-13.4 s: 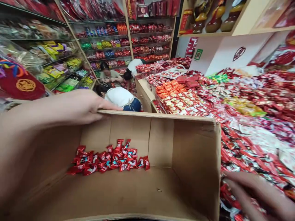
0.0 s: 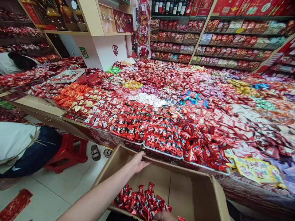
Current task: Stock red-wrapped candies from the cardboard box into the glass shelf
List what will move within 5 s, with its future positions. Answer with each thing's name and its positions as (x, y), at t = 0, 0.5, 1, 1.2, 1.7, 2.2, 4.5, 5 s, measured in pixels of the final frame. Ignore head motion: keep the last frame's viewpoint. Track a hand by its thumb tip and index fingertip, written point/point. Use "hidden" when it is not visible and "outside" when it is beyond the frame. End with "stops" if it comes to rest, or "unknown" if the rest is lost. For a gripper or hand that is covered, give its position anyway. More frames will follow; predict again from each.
open cardboard box: (161, 190) (166, 190) (160, 195) (156, 186) (153, 190) (151, 185) hidden hidden
left hand: (146, 150)/(148, 152) (117, 173)/(111, 157) (99, 199)/(111, 182) (95, 198)/(110, 181) (96, 191)/(108, 177) (97, 191)/(108, 175) unknown

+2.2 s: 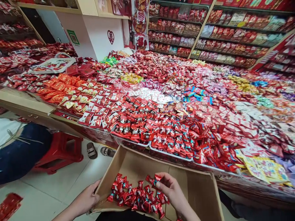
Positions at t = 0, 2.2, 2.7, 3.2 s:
open cardboard box: (157, 187) hidden hidden (156, 178)

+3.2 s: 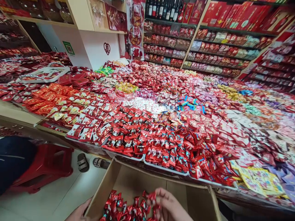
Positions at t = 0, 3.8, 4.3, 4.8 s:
open cardboard box: (152, 195) (153, 196) (153, 196) (152, 202)

